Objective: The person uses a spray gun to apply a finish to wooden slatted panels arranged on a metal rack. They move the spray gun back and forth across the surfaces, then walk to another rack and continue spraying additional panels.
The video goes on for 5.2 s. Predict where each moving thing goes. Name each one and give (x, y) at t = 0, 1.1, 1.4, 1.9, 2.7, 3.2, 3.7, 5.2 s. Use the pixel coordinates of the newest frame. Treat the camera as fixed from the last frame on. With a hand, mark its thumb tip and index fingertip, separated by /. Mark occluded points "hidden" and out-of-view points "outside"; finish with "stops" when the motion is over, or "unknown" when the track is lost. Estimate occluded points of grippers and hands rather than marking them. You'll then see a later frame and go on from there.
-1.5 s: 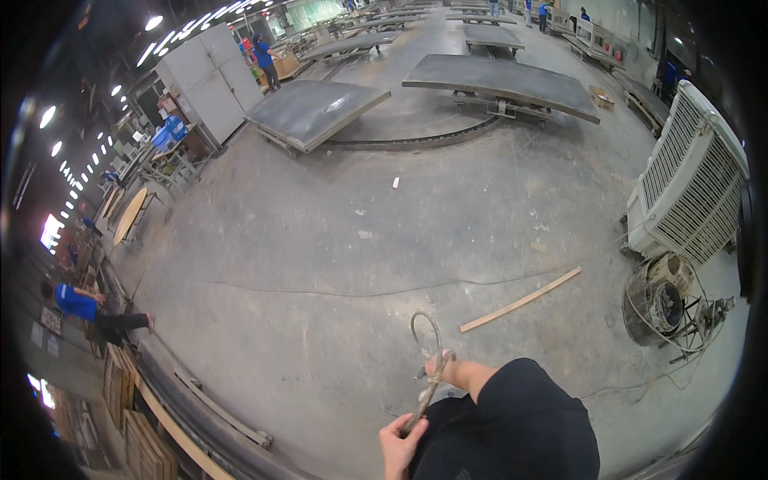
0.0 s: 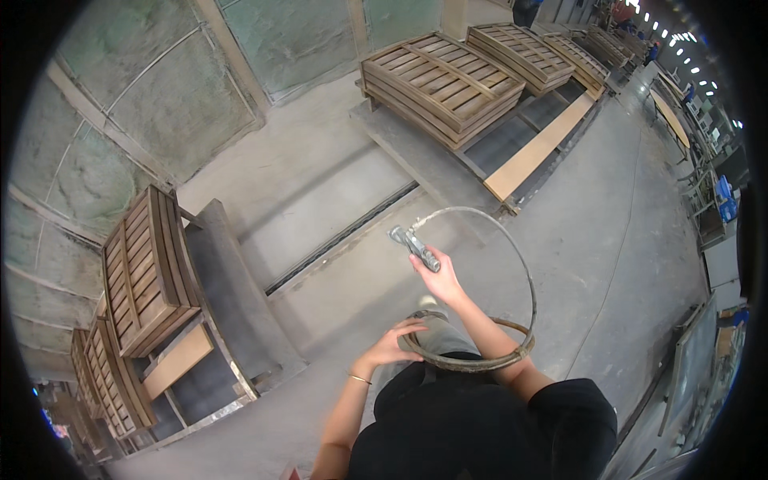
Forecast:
metal spray gun: (414, 246) (381, 166) (401, 172) (362, 137) (409, 159) (369, 120) (330, 109) (578, 276)
stained twin hose: (498, 360) (354, 240) (312, 235) (306, 203) (307, 237) (338, 226) (347, 199) (550, 366)
left hand: (419, 356)/(427, 328) (318, 219)/(324, 206) (289, 209)/(298, 197) (269, 195)/(274, 186) (298, 200)/(313, 188) (273, 233)/(275, 238) (271, 266)/(274, 268) (525, 275)/(522, 282)
right hand: (412, 255)/(418, 260) (375, 171)/(385, 164) (396, 171)/(413, 171) (356, 144)/(368, 139) (397, 161)/(414, 155) (363, 128)/(375, 118) (326, 115)/(335, 101) (575, 277)/(570, 281)

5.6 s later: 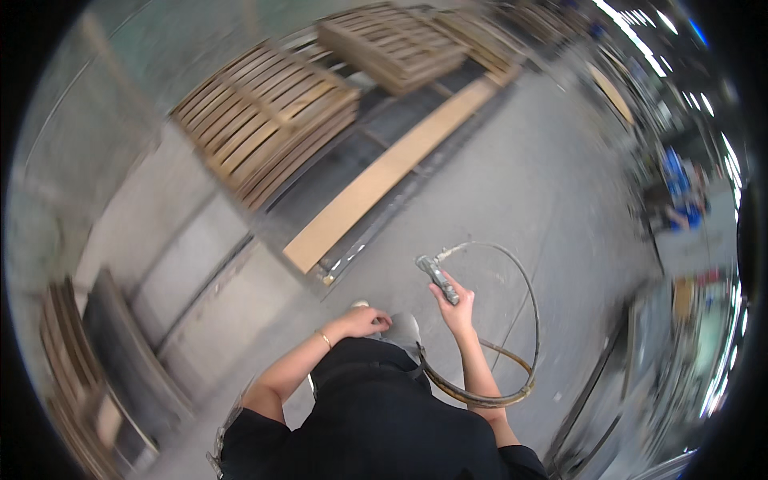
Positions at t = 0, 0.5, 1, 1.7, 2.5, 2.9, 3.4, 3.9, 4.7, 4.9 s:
metal spray gun: (437, 276) (334, 231) (439, 126) (336, 197) (446, 52) (297, 31) (199, 83) (308, 15) (333, 19) (283, 45)
stained twin hose: (510, 400) (485, 220) (532, 205) (494, 227) (560, 156) (543, 82) (439, 40) (438, 17) (480, 43) (480, 50)
left hand: (384, 328)/(387, 324) (361, 316)/(364, 314) (369, 320)/(370, 317) (341, 325)/(344, 324) (462, 253)/(459, 213) (476, 201)/(474, 198) (371, 226)/(376, 216) (353, 233)/(361, 220) (367, 242)/(373, 228) (374, 239)/(378, 225)
right hand: (430, 287)/(439, 273) (339, 239)/(335, 224) (436, 133)/(441, 134) (344, 207)/(341, 197) (425, 28)/(436, 47) (268, 27)/(302, 33) (186, 89)/(210, 85) (291, 23)/(320, 18) (314, 25)/(344, 23) (276, 36)/(295, 41)

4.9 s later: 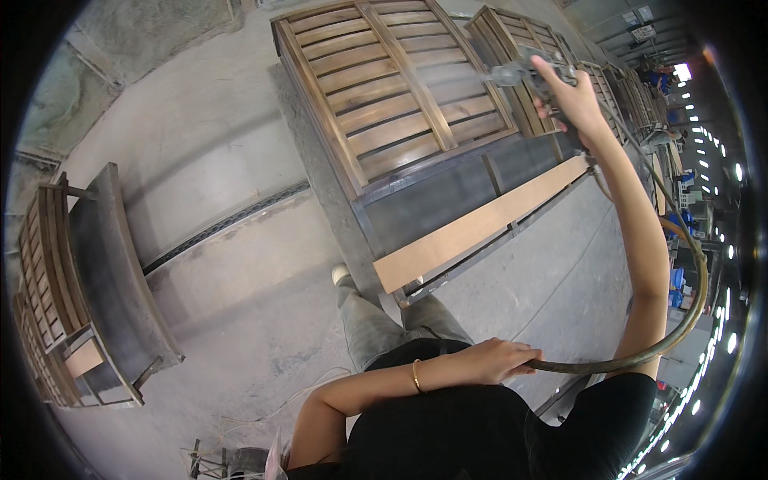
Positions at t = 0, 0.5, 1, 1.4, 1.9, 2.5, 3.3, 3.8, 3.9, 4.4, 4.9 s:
metal spray gun: (530, 76) (550, 50) (460, 18) (519, 2) outside outside (525, 2) (496, 36) (498, 44) (539, 121) (526, 58)
stained twin hose: (666, 342) (668, 301) (649, 252) (648, 234) (629, 199) (620, 185) (677, 217) (633, 147) (629, 142) (641, 163) (685, 194)
left hand: (529, 376)/(534, 362) (532, 360)/(538, 342) (531, 341)/(534, 323) (530, 327)/(534, 304) (530, 308)/(532, 294) (519, 297)/(518, 283) (567, 287)/(568, 279) (592, 237)/(591, 237) (590, 237)/(591, 237) (596, 265)/(594, 261) (597, 274)/(599, 259)
right hand: (536, 62)/(541, 80) (539, 38)/(547, 53) outside/(457, 14) outside/(522, 14) outside outside (513, 10)/(522, 13) (505, 42)/(506, 35) (506, 52)/(506, 43) (547, 124)/(543, 103) (535, 60)/(538, 57)

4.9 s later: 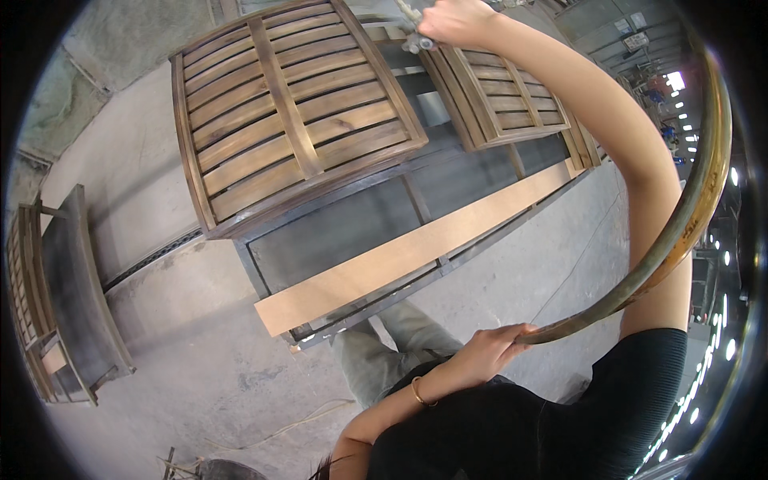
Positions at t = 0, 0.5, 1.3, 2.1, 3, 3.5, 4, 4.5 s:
metal spray gun: (419, 38) (473, 86) (511, 125) (538, 93) (504, 12) (587, 150) (514, 235) (578, 220)
stained twin hose: (690, 222) (696, 233) (624, 187) (619, 168) (613, 141) (660, 226) (611, 322) (620, 320)
left hand: (525, 349)/(532, 327) (542, 364)/(547, 346) (592, 266)/(583, 257) (593, 242)/(584, 238) (589, 239)/(581, 235) (597, 286)/(593, 279) (570, 338)/(570, 330) (583, 322)/(583, 315)
right hand: (431, 38)/(438, 34) (492, 106)/(490, 77) (519, 138)/(517, 133) (542, 101)/(533, 91) (507, 23)/(499, 10) (589, 165)/(582, 143) (514, 241)/(515, 238) (577, 220)/(578, 222)

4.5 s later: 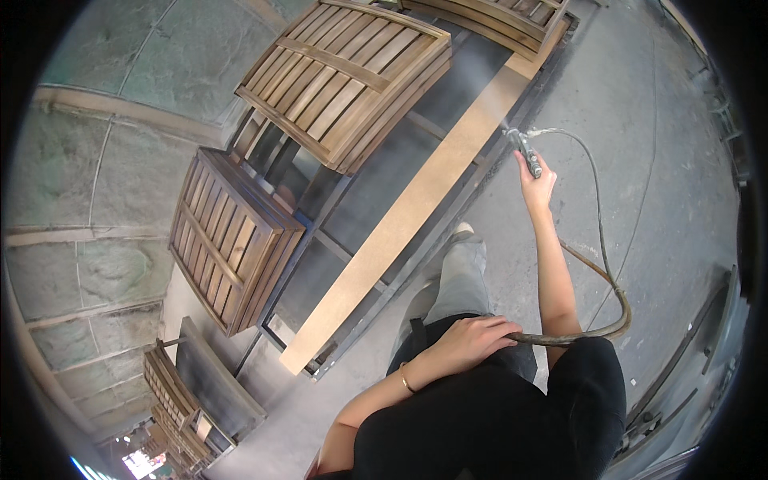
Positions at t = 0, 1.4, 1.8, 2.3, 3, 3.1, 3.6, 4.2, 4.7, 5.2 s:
metal spray gun: (523, 150) (355, 55) (241, 85) outside (292, 46) (312, 27) outside outside outside (295, 1)
stained twin hose: (622, 318) (728, 185) (609, 272) (589, 164) (653, 44) (660, 34) hidden outside outside outside
left hand: (511, 345)/(517, 332) (525, 314)/(529, 290) (428, 346)/(438, 320) (430, 315)/(440, 290) (499, 286)/(506, 259) (503, 278)/(509, 251) (501, 248)/(505, 223) (478, 216)/(483, 197) (480, 201)/(487, 189) (482, 179)/(484, 166)
right hand: (519, 153)/(528, 152) (333, 45)/(372, 43) (212, 104)/(236, 85) outside (266, 43)/(303, 37) (286, 27)/(321, 24) outside (284, 2)/(310, 1) outside outside

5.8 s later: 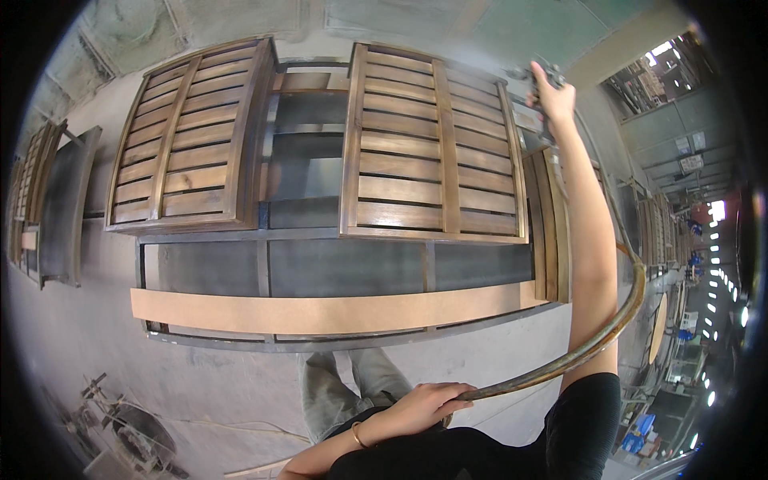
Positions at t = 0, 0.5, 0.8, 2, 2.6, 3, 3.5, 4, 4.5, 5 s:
metal spray gun: (540, 82) (500, 41) (594, 104) (565, 318) (568, 222) (580, 338) (584, 221) (631, 308) (588, 272) (595, 158)
stained twin hose: (622, 318) (605, 299) (629, 336) (632, 355) (674, 398) (654, 395) (673, 404) (631, 469) (637, 346) (611, 297)
left hand: (468, 406)/(472, 391) (463, 402)/(466, 384) (488, 406)/(492, 391) (521, 435)/(528, 424) (517, 442)/(530, 433) (524, 453)/(534, 442) (519, 452)/(528, 441) (522, 465)/(529, 457) (576, 392)/(570, 386) (576, 364)/(573, 360)
right hand: (532, 66)/(537, 83) (489, 28)/(497, 48) (583, 92)/(588, 111) (571, 328)/(578, 312) (583, 226)/(588, 224) (585, 345)/(594, 327) (594, 230)/(601, 224) (624, 317)/(631, 305) (589, 285)/(590, 277) (592, 163)/(590, 164)

